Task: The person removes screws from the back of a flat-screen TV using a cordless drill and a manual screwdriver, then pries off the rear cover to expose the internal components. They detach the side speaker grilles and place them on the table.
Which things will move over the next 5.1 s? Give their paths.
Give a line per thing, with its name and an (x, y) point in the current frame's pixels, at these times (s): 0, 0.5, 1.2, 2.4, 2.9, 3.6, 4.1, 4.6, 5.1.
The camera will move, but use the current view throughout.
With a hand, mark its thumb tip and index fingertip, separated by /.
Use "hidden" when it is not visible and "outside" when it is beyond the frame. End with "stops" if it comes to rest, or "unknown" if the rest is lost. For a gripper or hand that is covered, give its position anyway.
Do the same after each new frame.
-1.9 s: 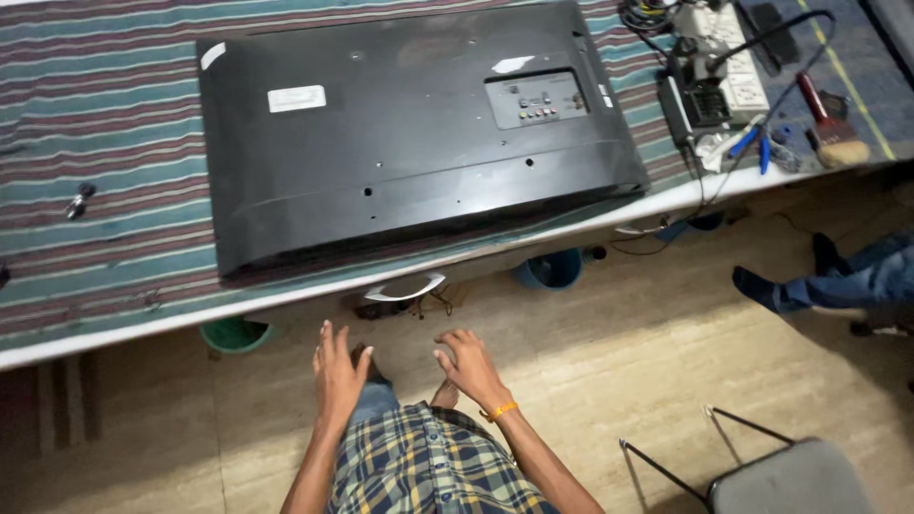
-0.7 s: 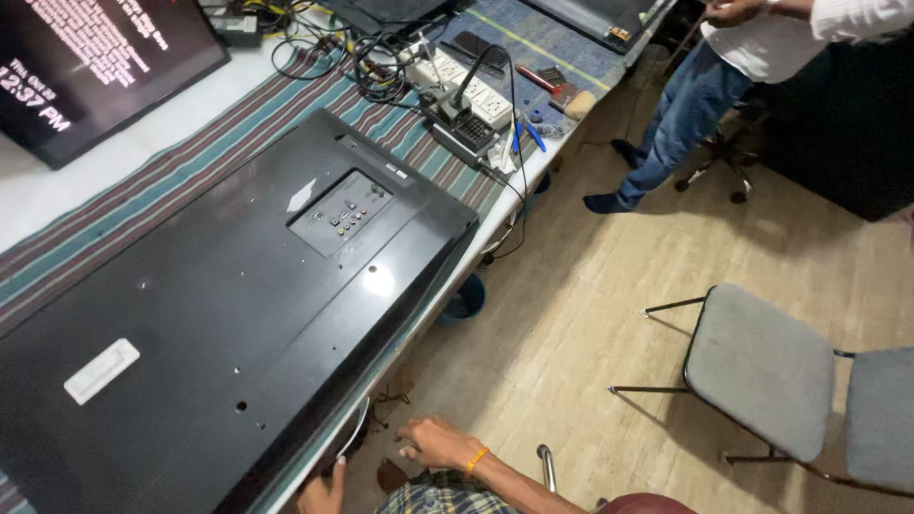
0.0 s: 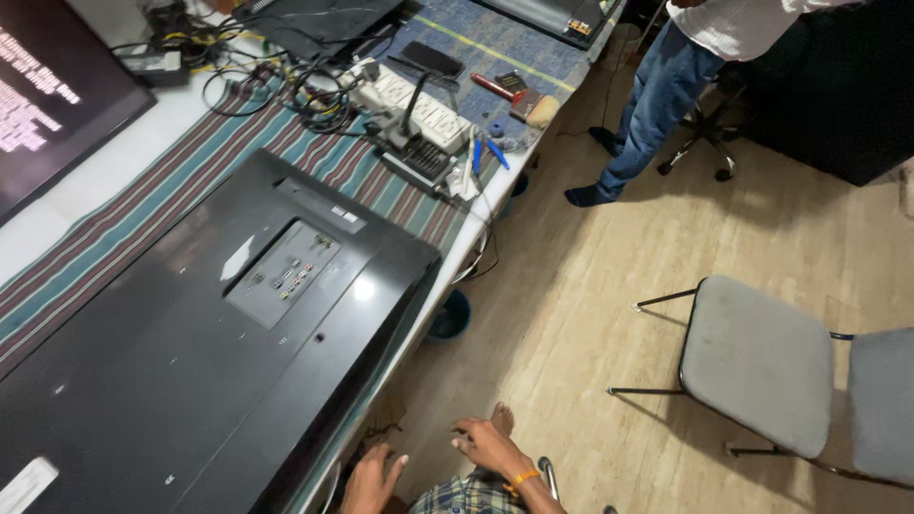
blue and black cordless drill: hidden hidden hidden hidden hidden (372, 226) (191, 249) (2, 504) outside
long metal screwdriver bit: hidden hidden hidden hidden hidden (225, 331) (48, 370) outside outside
left hand: (404, 455)/(388, 443) (518, 267)/(508, 269) (508, 6)/(501, 3) (568, 71)/(533, 83) (620, 92)/(585, 94) (310, 264)/(310, 248) (26, 361)/(46, 340) outside outside
right hand: (453, 442)/(451, 427) (561, 255)/(554, 245) outside outside (544, 78)/(533, 47) (400, 265)/(365, 253) (233, 276)/(215, 264) outside outside

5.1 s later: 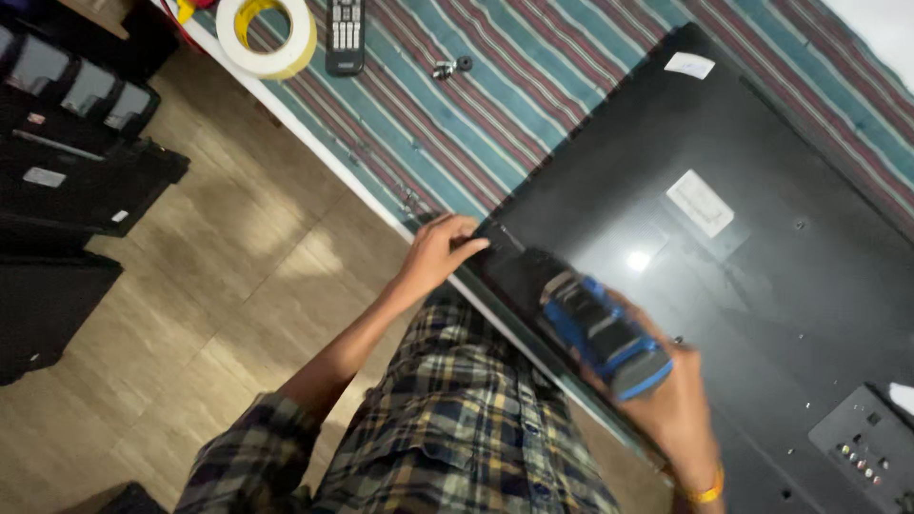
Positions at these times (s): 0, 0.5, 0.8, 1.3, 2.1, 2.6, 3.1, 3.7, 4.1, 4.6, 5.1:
blue and black cordless drill: (597, 328) (585, 287) (562, 282) (610, 284) (632, 254) (627, 267) (641, 262) (638, 257) (657, 316) (598, 349) (587, 331)
long metal screwdriver bit: (511, 238) (493, 219) (480, 222) (500, 219) (530, 215) hidden hidden (536, 203) (545, 204) (582, 187) (567, 164)
left hand: (487, 243)/(477, 225) (510, 257)/(510, 215) (498, 259)/(509, 222) (535, 276)/(589, 225) (530, 231)/(549, 187) (548, 271)/(613, 233) (573, 275)/(615, 220) (533, 197)/(536, 195) (532, 191)/(540, 197) (570, 196)/(576, 177) (559, 168)/(569, 160)
right hand: (578, 359)/(603, 291) (550, 332)/(583, 260) (527, 311)/(576, 271) (555, 328)/(619, 236) (583, 297)/(629, 272) (562, 300)/(615, 261) (575, 291)/(627, 216) (580, 299)/(613, 277) (596, 337)/(641, 318) (556, 343)/(572, 331) (554, 325)/(577, 305)

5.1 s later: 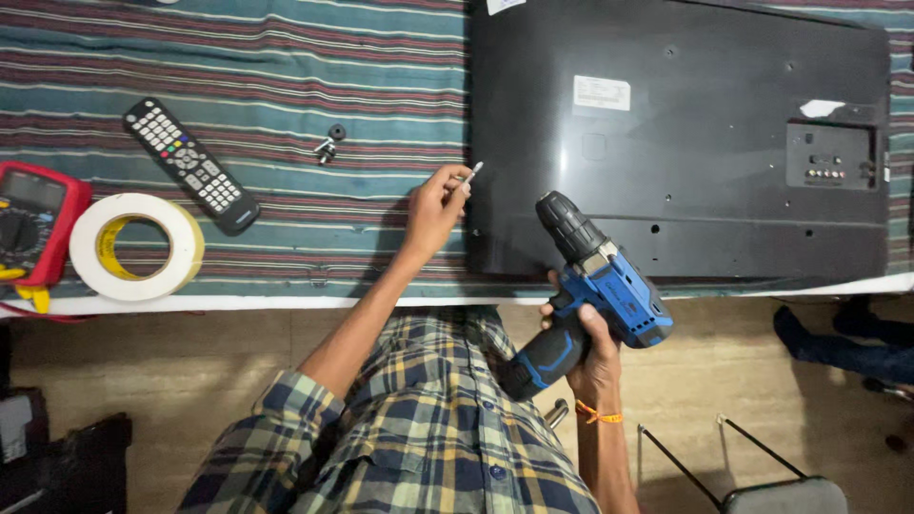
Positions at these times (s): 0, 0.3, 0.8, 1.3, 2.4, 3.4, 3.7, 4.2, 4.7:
blue and black cordless drill: (607, 288) (595, 292) (564, 266) (514, 235) (491, 226) (490, 243) (489, 229) (523, 252) (586, 279)
long metal screwdriver bit: (470, 176) (478, 215) (440, 161) (425, 77) (424, 59) (430, 63) (424, 57) (372, 147) (468, 200)
left hand: (468, 184)/(469, 172) (463, 218)/(475, 209) (445, 122)/(422, 73) (445, 86)/(470, 117) (473, 88)/(467, 105) (478, 118)/(476, 118) (479, 104)/(477, 108) (470, 223)/(481, 190) (417, 169)/(411, 164)
right hand: (584, 309)/(577, 273) (564, 319)/(562, 295) (529, 291)/(530, 267) (470, 261)/(524, 224) (444, 229)/(467, 192) (443, 251)/(499, 182) (441, 240)/(499, 173) (484, 294)/(493, 210) (560, 309)/(581, 241)

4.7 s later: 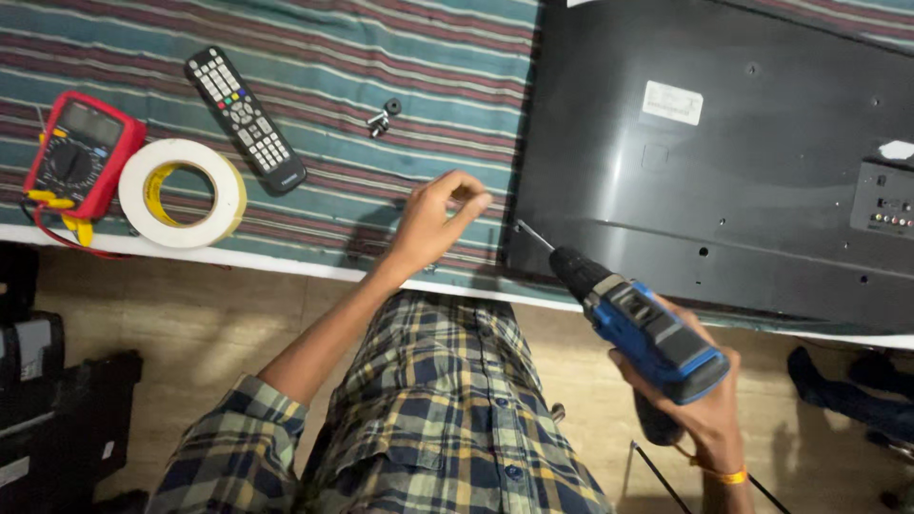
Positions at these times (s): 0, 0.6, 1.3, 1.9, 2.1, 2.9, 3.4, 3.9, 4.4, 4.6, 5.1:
blue and black cordless drill: (646, 337) (667, 290) (644, 277) (625, 289) (625, 278) (622, 270) (620, 294) (626, 283) (624, 290) (626, 286) (672, 334)
long metal screwdriver bit: (536, 236) (537, 246) (526, 263) (518, 270) (515, 272) (505, 278) (506, 284) (505, 284) (504, 284) (507, 282) (524, 278)
left hand: (490, 199)/(484, 191) (523, 260)/(519, 232) (527, 275)/(522, 245) (566, 306)/(571, 247) (545, 311)/(534, 238) (487, 269)/(493, 258) (495, 277)/(507, 260) (577, 312)/(583, 251) (507, 295)/(492, 250) (506, 290)/(502, 257) (507, 260)/(512, 249)
right hand: (615, 361)/(645, 297) (649, 332)/(672, 304) (644, 339)/(618, 259) (616, 352)/(599, 270) (610, 342)/(619, 283) (605, 353)/(613, 287) (611, 361)/(593, 263) (618, 355)/(585, 263) (613, 362)/(589, 264) (615, 352)/(595, 261) (652, 400)/(640, 281)

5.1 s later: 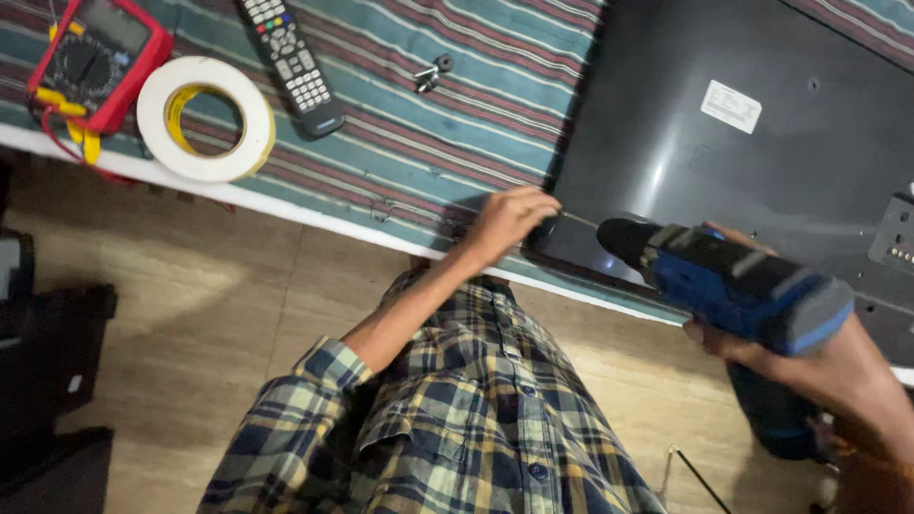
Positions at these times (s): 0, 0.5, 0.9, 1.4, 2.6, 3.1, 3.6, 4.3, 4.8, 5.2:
blue and black cordless drill: (735, 288) (729, 370) (735, 368) (715, 395) (427, 354) (437, 375) (368, 453) (339, 464) (383, 440) (582, 464)
long metal screwdriver bit: (580, 220) (618, 231) (640, 237) (590, 287) (396, 302) (426, 335) (372, 407) (350, 402) (384, 422) (599, 367)
small dark screw: hidden hidden hidden hidden hidden hidden (351, 368) (343, 345) (388, 385) (466, 202)
left hand: (552, 207)/(558, 197) (497, 200)/(501, 185) (406, 160)/(409, 151) (374, 340)/(379, 327) (377, 242)/(374, 216) (328, 179)/(306, 164) (338, 270)/(329, 262) (347, 346)/(345, 343) (386, 378)/(392, 370) (474, 194)/(470, 188)
right hand: (704, 352)/(706, 234) (674, 388)/(726, 322) (683, 387)/(701, 362) (674, 422)/(690, 390) (403, 359)/(412, 349) (422, 375)/(431, 372) (353, 449)/(362, 447) (319, 465)/(322, 463) (402, 422)/(416, 412) (553, 442)/(586, 423)

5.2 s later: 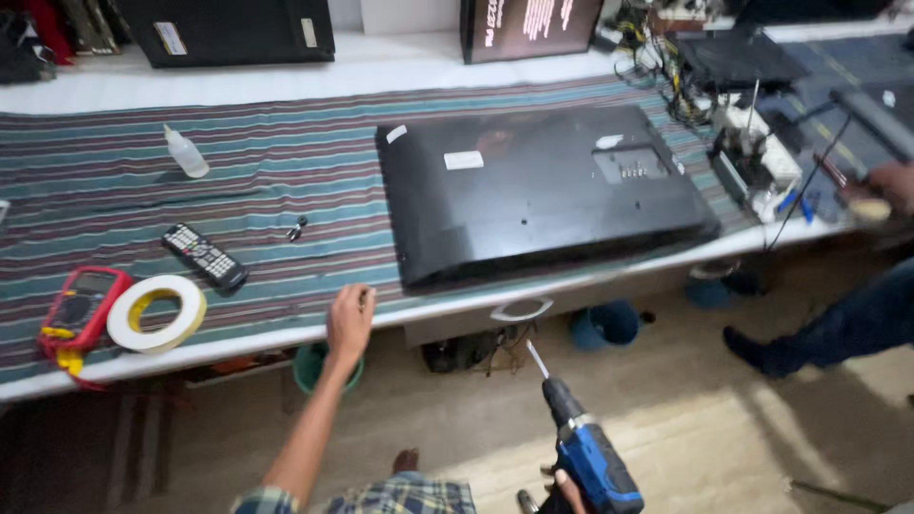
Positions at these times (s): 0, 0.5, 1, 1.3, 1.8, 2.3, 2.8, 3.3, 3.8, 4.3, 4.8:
blue and black cordless drill: (588, 454) (634, 285) (619, 209) (623, 210) (602, 223) (591, 207) (690, 230) (777, 243) (744, 218) (699, 199) (699, 194)
long metal screwdriver bit: (537, 358) (538, 240) (533, 222) (532, 236) (529, 240) (526, 227) (555, 238) (637, 227) (643, 218) (635, 218) (634, 215)
left hand: (373, 294)/(369, 293) (372, 283)/(356, 277) (499, 268)/(488, 261) (494, 265)/(482, 256) (478, 240)/(467, 231) (495, 236)/(495, 236) (514, 245)/(525, 250) (568, 224)/(581, 229) (594, 237)/(611, 243) (578, 227)/(594, 232) (597, 227)/(614, 234)
right hand: (549, 448)/(569, 417) (620, 309)/(632, 264) (631, 237)/(606, 196) (638, 234)/(614, 199) (624, 238)/(598, 207) (603, 226)/(580, 200) (673, 258)/(659, 218) (776, 274)/(761, 243) (754, 239)/(732, 203) (726, 218)/(706, 199) (720, 214)/(716, 202)

